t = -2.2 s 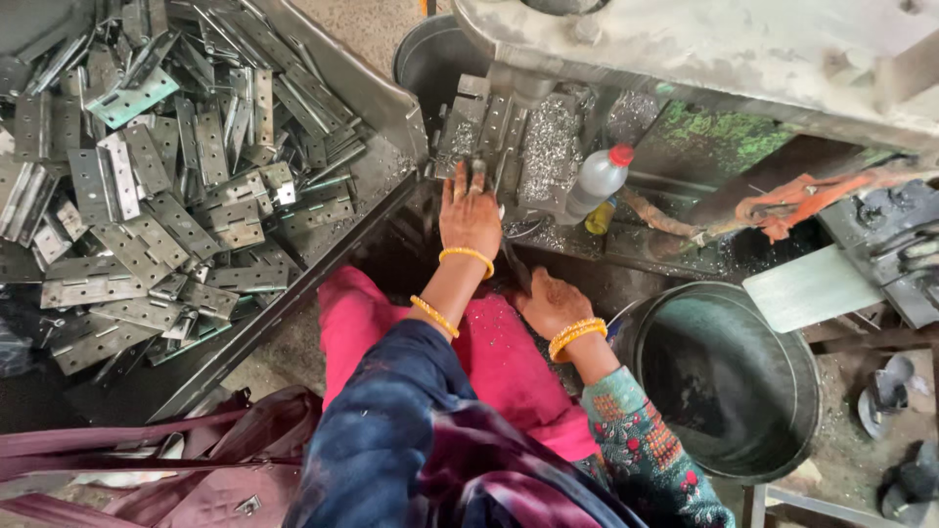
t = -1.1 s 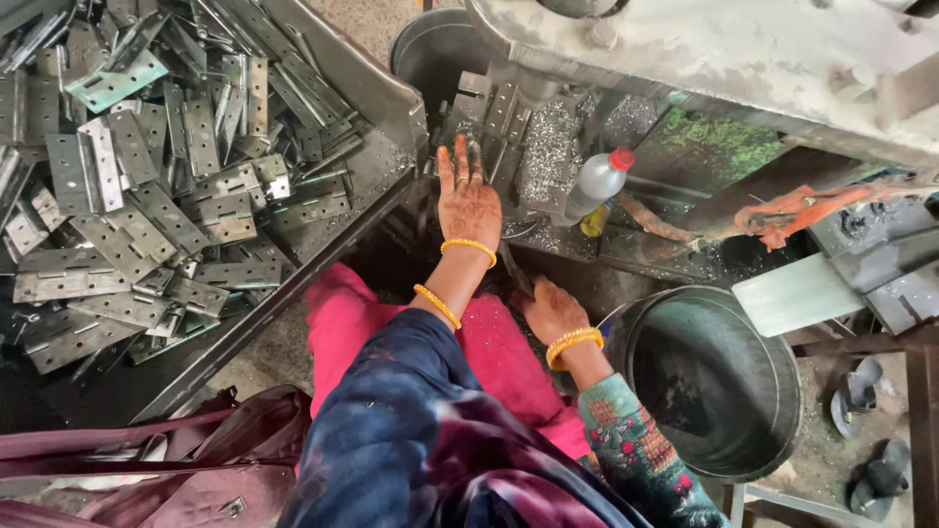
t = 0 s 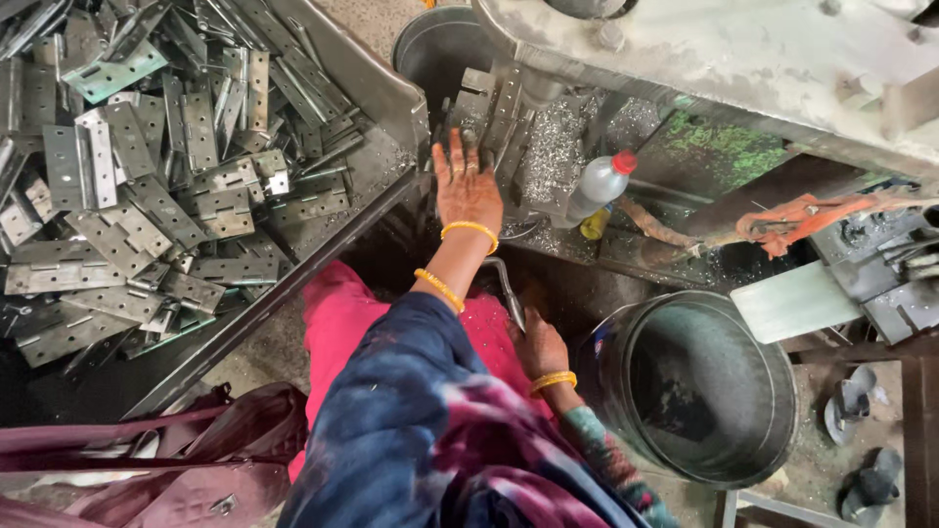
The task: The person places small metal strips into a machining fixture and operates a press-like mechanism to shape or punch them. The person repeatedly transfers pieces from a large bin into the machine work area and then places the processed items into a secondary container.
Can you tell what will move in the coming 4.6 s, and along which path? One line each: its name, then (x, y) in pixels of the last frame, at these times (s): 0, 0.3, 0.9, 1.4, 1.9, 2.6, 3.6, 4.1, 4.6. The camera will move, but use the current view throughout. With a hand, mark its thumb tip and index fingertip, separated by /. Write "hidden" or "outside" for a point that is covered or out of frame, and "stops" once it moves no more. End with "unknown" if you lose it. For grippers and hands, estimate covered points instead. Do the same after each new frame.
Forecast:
bent metal press lever: (511, 298) (515, 289) (510, 300) (509, 307) (532, 280) (518, 272) (511, 299) (513, 300) (510, 290)
steel hinge with holes: (499, 135) (498, 144) (503, 124) (504, 125) (476, 207) (489, 186) (494, 168) (498, 157) (492, 149)
left hand: (487, 177)/(484, 140) (487, 187)/(476, 175) (494, 160)/(487, 138) (500, 162)/(492, 155) (488, 242)/(488, 220) (486, 212)/(478, 204) (494, 196)/(479, 188) (493, 185)/(479, 170) (486, 178)/(477, 163)
right hand: (510, 326)/(525, 322) (515, 312)/(535, 307) (507, 325)/(526, 309) (508, 335)/(525, 322) (547, 273)/(572, 244) (532, 276)/(545, 260) (506, 324)/(526, 308) (507, 321)/(531, 313) (506, 315)/(531, 299)

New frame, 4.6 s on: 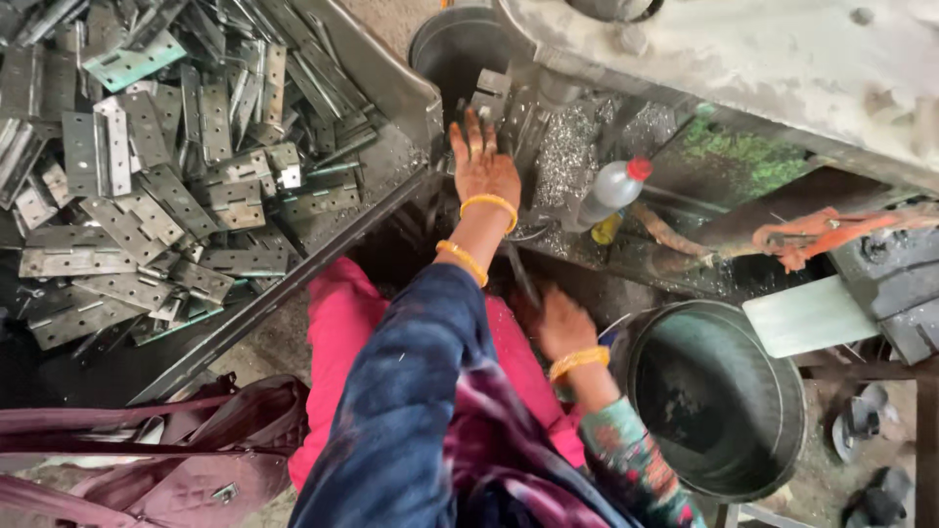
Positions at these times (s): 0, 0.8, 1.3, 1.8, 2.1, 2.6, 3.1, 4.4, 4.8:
bent metal press lever: (522, 277) (529, 275) (529, 264) (539, 262) (526, 280) (530, 276) (524, 277) (529, 266) (549, 265)
steel hinge with holes: hidden hidden (467, 157) (509, 159) (520, 142) (516, 140) (520, 132) (529, 117) (503, 151)
left hand: (501, 163)/(492, 147) (287, 176)/(266, 149) (471, 168)/(467, 156) (513, 211)/(503, 202) (514, 181)/(501, 172) (508, 189)/(498, 173) (519, 173)/(509, 160) (517, 165)/(513, 144) (538, 182)/(537, 156)
right hand: (518, 302)/(543, 287) (547, 254)/(577, 231) (548, 259)/(565, 240) (552, 263)/(565, 246) (535, 293)/(563, 270) (525, 293)/(548, 281) (527, 305)/(544, 284) (530, 300)/(565, 267) (568, 249)/(595, 224)

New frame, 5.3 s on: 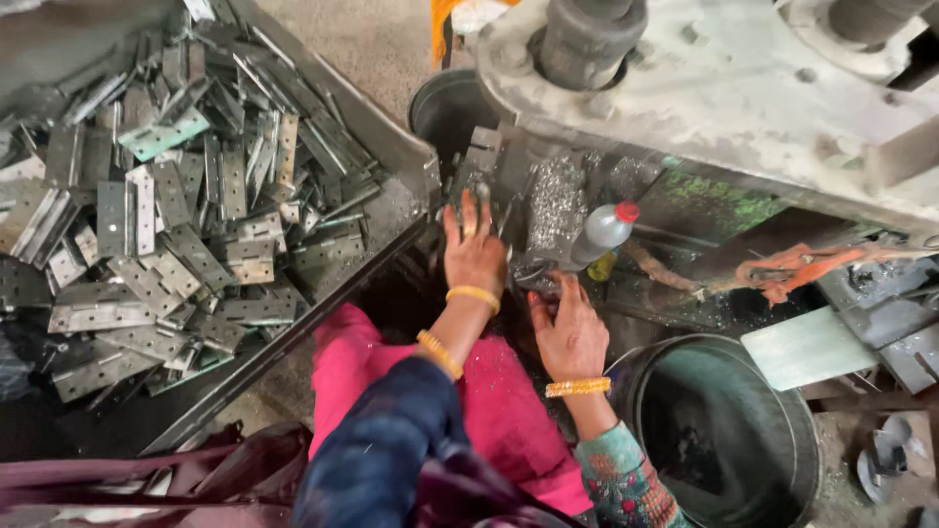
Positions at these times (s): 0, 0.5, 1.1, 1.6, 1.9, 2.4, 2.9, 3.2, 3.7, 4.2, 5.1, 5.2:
bent metal press lever: (522, 304) (523, 323) (525, 309) (522, 319) (519, 333) (525, 332) (519, 328) (531, 333) (513, 329) (511, 311) (525, 309) (521, 314)
steel hinge with holes: (496, 217) (501, 205) (503, 200) (500, 203) (501, 196) (510, 183) (507, 176) (512, 170) hidden hidden hidden hidden
steel hinge with holes: hidden hidden hidden hidden hidden hidden hidden hidden hidden (204, 237) (501, 205) (505, 201)
left hand: (498, 257)/(489, 246) (505, 228)/(492, 211) (502, 235)/(486, 225) (502, 233)/(488, 221) (498, 223)/(490, 204) (501, 217)/(491, 202) (503, 208)/(490, 190) (510, 208)/(499, 196) (445, 237)/(447, 211) (225, 257)/(232, 241) (498, 251)/(487, 240) (498, 244)/(486, 234)
right hand: (536, 299)/(556, 277) (520, 346)/(535, 329) (520, 328)/(547, 325) (532, 347)/(547, 338) (520, 366)/(537, 343) (519, 361)/(535, 349) (518, 346)/(530, 327) (528, 357)/(529, 343) (513, 361)/(527, 340) (507, 336)/(528, 308) (540, 338)/(547, 327) (539, 337)/(547, 329)

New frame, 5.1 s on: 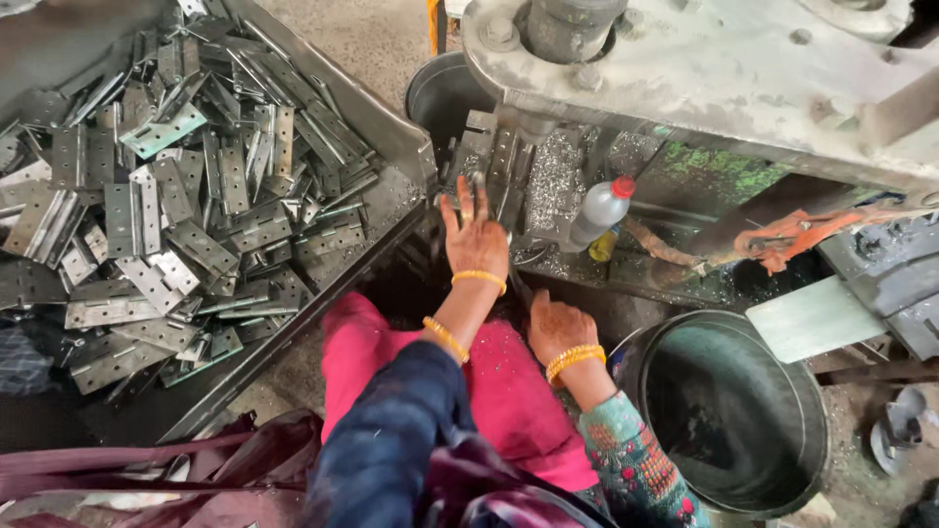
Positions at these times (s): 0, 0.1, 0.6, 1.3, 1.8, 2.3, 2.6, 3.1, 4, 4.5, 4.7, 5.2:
bent metal press lever: (524, 293) (521, 299) (527, 296) (527, 317) (526, 314) (532, 280) (525, 307) (526, 310) (523, 275) (527, 275) (523, 278) (522, 286)
steel hinge with holes: (496, 191) (500, 187) (504, 173) (509, 163) (511, 152) (511, 155) (511, 146) (516, 146) (502, 232) (519, 203) (508, 206) (497, 186)
left hand: (494, 236)/(483, 227) (494, 229)/(482, 221) (496, 216)/(488, 203) (500, 194)/(497, 156) (505, 189)/(498, 170) (499, 183)/(502, 160) (504, 189)/(497, 173) (508, 171)/(499, 143) (486, 261)/(491, 241) (518, 235)/(516, 226) (512, 221)/(509, 215) (491, 202)/(485, 171)
right hand: (539, 321)/(547, 310) (539, 321)/(546, 312) (545, 315)/(551, 315) (528, 353)/(547, 322) (531, 347)/(552, 319) (549, 299)/(556, 302) (535, 336)/(554, 320) (532, 337)/(550, 311) (522, 283)/(546, 285) (524, 287)/(540, 274) (527, 288)/(539, 276) (525, 301)/(540, 286)

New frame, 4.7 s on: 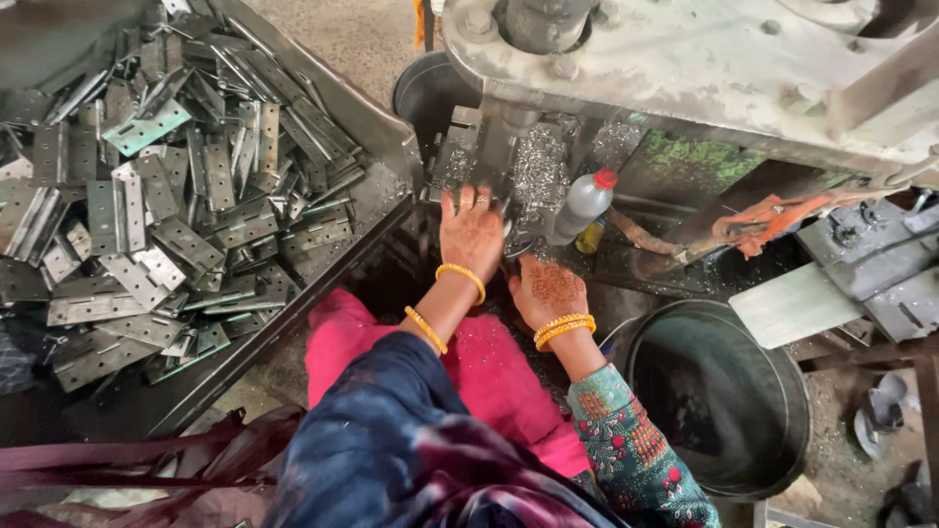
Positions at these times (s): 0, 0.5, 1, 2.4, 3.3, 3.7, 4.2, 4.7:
bent metal press lever: (509, 268) (508, 277) (510, 286) (511, 309) (508, 279) (518, 288) (520, 312) (525, 306)
steel hinge with holes: (493, 198) (483, 180) (480, 172) hidden hidden hidden hidden hidden
steel hinge with holes: hidden hidden hidden hidden (345, 214) (493, 192) (493, 174) (502, 169)
left hand: (498, 213)/(494, 208) (477, 196)/(471, 166) (483, 201)/(467, 191) (466, 210)/(469, 195) (356, 221)/(348, 218) (498, 229)/(494, 217) (491, 208)/(487, 205) (491, 200)/(487, 191)
right hand: (513, 279)/(525, 266) (512, 292)/(527, 278) (508, 316)/(534, 311) (520, 344)/(535, 323) (516, 291)/(529, 272) (519, 307)/(542, 277) (523, 333)/(537, 314) (525, 327)/(540, 322)

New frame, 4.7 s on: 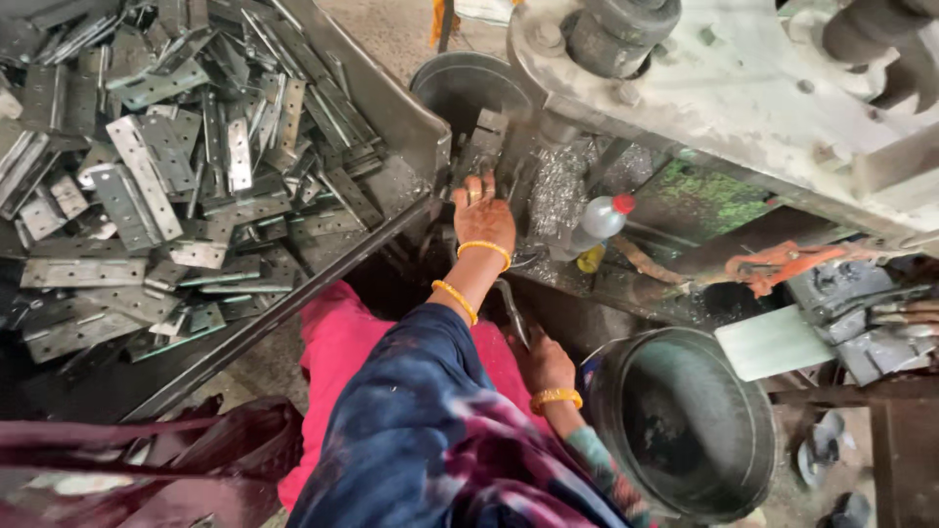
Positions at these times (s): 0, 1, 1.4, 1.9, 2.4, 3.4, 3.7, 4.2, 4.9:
bent metal press lever: (515, 317) (505, 317) (504, 318) (520, 287) (517, 287) (504, 310) (499, 325) (505, 321) (491, 281)
steel hinge with holes: (509, 179) (502, 174) (508, 152) (487, 214) (498, 210) (495, 182) (498, 174) (503, 156) hidden
left hand: (496, 208)/(491, 198) (490, 209)/(485, 202) (496, 186)/(487, 176) (494, 237)/(500, 215) (491, 228)/(488, 218) (483, 213)/(478, 201) (484, 201)/(478, 189) (493, 193)/(486, 183) (399, 226)/(379, 205)
right hand: (514, 338)/(528, 334) (510, 346)/(525, 334) (501, 351)/(518, 343) (520, 282)/(539, 271) (514, 303)/(537, 287) (498, 332)/(519, 328) (495, 349)/(514, 341) (503, 346)/(521, 337) (476, 304)/(499, 268)

